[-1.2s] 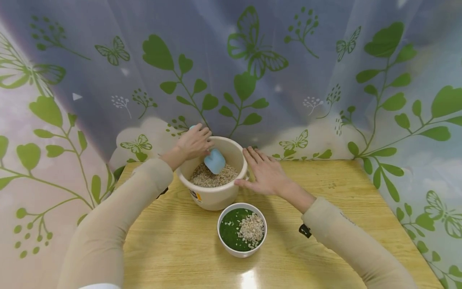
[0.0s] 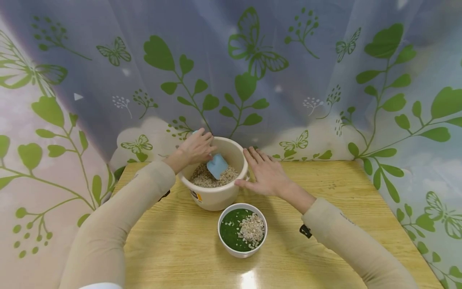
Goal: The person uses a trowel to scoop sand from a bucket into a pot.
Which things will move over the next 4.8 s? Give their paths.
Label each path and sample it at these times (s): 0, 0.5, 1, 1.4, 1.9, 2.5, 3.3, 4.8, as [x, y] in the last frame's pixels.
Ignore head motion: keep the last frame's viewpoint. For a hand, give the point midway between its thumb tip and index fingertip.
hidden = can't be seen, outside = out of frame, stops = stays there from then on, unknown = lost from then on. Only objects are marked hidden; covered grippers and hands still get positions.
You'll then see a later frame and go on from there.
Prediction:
light blue plastic trowel: [217, 165] [217, 166] [217, 168] [218, 171] [217, 173] [217, 174] [216, 175] [211, 171]
left hand: [213, 154] [215, 156] [215, 158] [217, 160] [217, 162] [216, 164] [215, 165] [206, 162]

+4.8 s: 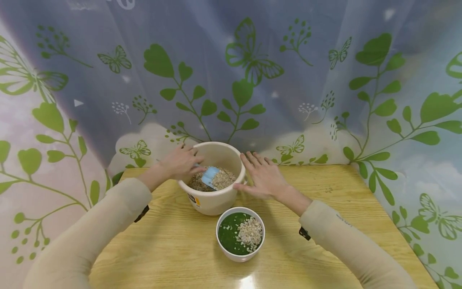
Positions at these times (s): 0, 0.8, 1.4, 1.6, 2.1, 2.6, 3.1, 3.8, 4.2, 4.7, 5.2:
light blue plastic trowel: [209, 175] [206, 173] [205, 172] [205, 172] [203, 172] [204, 173] [204, 179] [210, 191] [214, 198] [216, 207] [217, 215]
left hand: [204, 167] [199, 163] [197, 163] [196, 163] [193, 165] [193, 166] [193, 171] [200, 181] [204, 186] [206, 195] [206, 201]

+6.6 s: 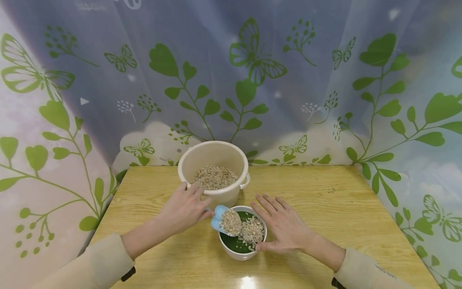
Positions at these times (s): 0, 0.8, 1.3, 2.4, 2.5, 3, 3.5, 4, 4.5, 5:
light blue plastic trowel: [220, 218] [218, 220] [216, 220] [213, 217] [213, 217] [213, 217] [216, 217] [221, 211] [218, 199] [211, 183]
left hand: [209, 206] [209, 206] [205, 205] [201, 201] [201, 201] [199, 201] [202, 201] [206, 195] [202, 186] [193, 173]

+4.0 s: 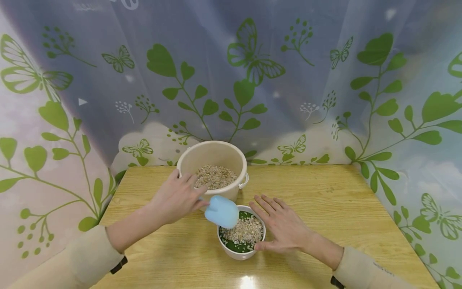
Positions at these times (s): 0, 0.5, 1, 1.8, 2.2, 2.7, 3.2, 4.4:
light blue plastic trowel: [220, 211] [217, 199] [210, 183] [209, 170] [207, 169] [205, 168] [203, 169] [204, 162]
left hand: [205, 195] [201, 186] [192, 173] [194, 160] [196, 158] [197, 156] [196, 157] [202, 152]
right hand: [251, 219] [250, 215] [250, 195] [244, 172] [242, 167] [241, 164] stops

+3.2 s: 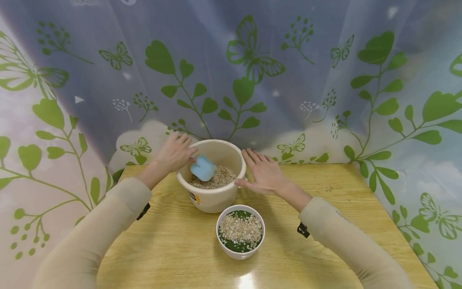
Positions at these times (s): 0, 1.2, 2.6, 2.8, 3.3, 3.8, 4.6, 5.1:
light blue plastic trowel: [202, 168] [203, 161] [209, 167] [209, 167] [210, 168] [211, 170] [211, 174] [211, 176]
left hand: [195, 156] [201, 151] [207, 157] [207, 157] [208, 157] [208, 160] [209, 165] [210, 166]

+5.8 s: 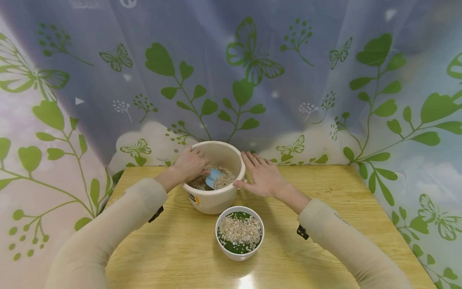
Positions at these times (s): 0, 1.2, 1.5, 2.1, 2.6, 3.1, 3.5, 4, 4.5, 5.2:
light blue plastic trowel: [213, 177] [217, 174] [215, 171] [212, 170] [210, 170] [207, 170] [206, 172] [205, 173] [203, 176] [210, 185]
left hand: [209, 168] [211, 165] [209, 161] [204, 161] [202, 162] [199, 162] [196, 165] [193, 167] [192, 168] [200, 176]

